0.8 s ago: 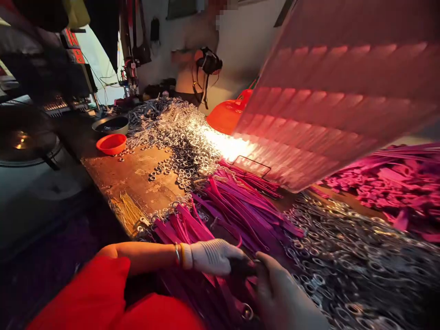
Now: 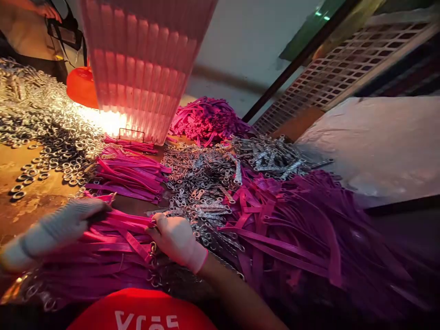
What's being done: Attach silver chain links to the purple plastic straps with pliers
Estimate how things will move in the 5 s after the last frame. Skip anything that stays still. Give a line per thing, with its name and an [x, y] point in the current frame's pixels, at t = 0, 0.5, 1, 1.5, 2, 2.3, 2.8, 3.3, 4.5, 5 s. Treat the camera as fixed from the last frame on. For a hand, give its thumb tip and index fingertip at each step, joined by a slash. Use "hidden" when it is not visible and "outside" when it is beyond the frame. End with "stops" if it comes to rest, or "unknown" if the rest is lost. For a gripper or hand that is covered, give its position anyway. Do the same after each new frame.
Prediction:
purple plastic strap: hidden hidden hidden hidden hidden [140, 165] [143, 165] [129, 194] [120, 212] hidden
silver chain link: hidden hidden [216, 188] [146, 228] [151, 222] [151, 224] [162, 212] [154, 217] [180, 215] [165, 212]
handful of silver rings: hidden [118, 224] [114, 241] [131, 236] [141, 227] hidden hidden hidden hidden [134, 216]
right hand: [146, 232]/[153, 224] [220, 187]/[220, 190] [218, 191]/[217, 190] [147, 230]/[142, 223] [149, 227]/[147, 236] [153, 226]/[150, 225] [165, 214]/[159, 206] [157, 219]/[151, 213] [178, 216]/[185, 215] [232, 163]/[231, 167]

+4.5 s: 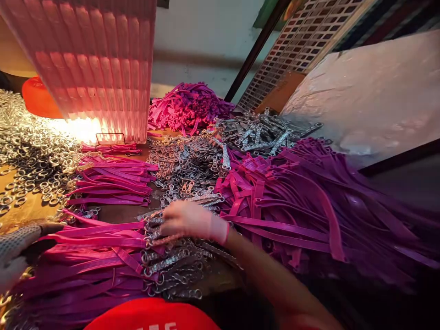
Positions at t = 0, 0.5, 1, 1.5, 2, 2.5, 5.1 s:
silver chain link: [165, 218] [149, 219] [149, 219] hidden hidden hidden hidden
silver chain link: hidden [216, 148] [186, 182] [127, 251] [140, 230] [133, 238] hidden
handful of silver rings: hidden [111, 233] [105, 248] [114, 261] [128, 234] hidden hidden
right hand: [163, 220]/[172, 216] [216, 151]/[216, 155] unknown

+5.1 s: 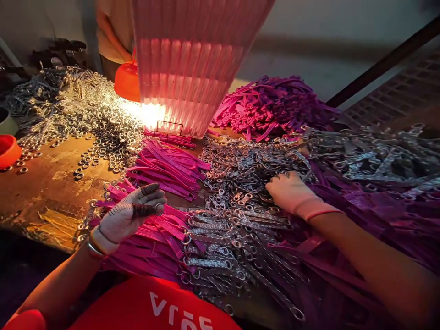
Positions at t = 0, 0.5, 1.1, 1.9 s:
silver chain link: hidden [186, 231] [172, 226] [201, 210]
left hand: [154, 208]/[157, 188] [163, 222]/[163, 205] [169, 224]/[167, 206] unknown

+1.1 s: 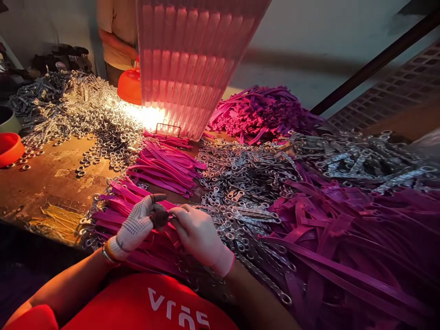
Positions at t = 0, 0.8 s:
silver chain link: [172, 215] [198, 202]
right hand: [172, 219]/[169, 217] [198, 203]/[191, 201]

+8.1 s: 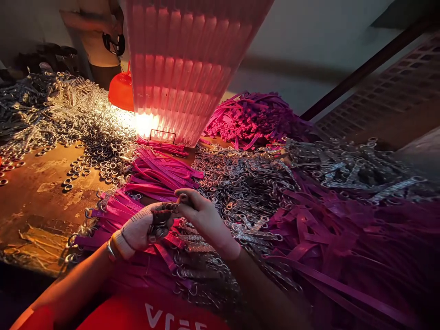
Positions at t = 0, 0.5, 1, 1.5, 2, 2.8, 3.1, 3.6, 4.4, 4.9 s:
purple plastic strap: hidden hidden hidden hidden hidden [167, 171] [162, 166] [164, 181] [156, 187] [153, 202]
silver chain link: [177, 203] [175, 203] [182, 202] [167, 220] [175, 218] [194, 212] [201, 203] [180, 216] [180, 223] [210, 227]
left hand: [171, 213]/[177, 211] [170, 209]/[171, 215] [160, 208]/[171, 210] [169, 216]/[170, 222] [175, 218]/[170, 225] [180, 181]/[184, 176] [183, 183]/[181, 183] [177, 220]/[175, 222] [163, 222]/[162, 227] [107, 213]/[115, 213]
right hand: [180, 205]/[174, 195] [175, 206]/[169, 195] [182, 199]/[184, 193] [174, 220]/[162, 213] [177, 220]/[177, 224] [197, 214]/[189, 207] [202, 206]/[195, 195] [185, 220]/[178, 213] [178, 229]/[178, 226] [213, 232]/[216, 229]

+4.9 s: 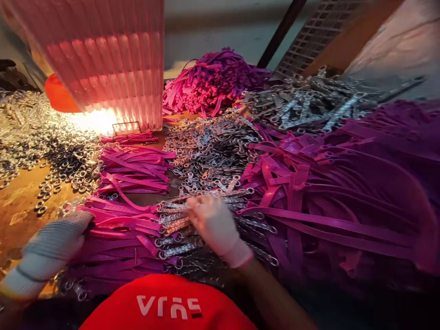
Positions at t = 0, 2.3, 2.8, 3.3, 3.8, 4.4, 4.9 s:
purple plastic strap: hidden [117, 195] [123, 200] [130, 201] [128, 206] [123, 206] [121, 218]
silver chain link: hidden [161, 203] [168, 207] [166, 211] [165, 216] [164, 218] [178, 211]
left hand: [78, 229]/[89, 225] [139, 214]/[142, 215] [140, 221]/[139, 228] [138, 231]/[140, 237] [139, 232]/[141, 240] [139, 241]/[146, 241] [79, 238]/[91, 219]
right hand: [185, 211]/[189, 208] [163, 203]/[158, 197] [149, 220]/[146, 219] [149, 223]/[146, 218] [146, 226]/[142, 217] [147, 242]/[152, 235] [163, 233]/[174, 224]

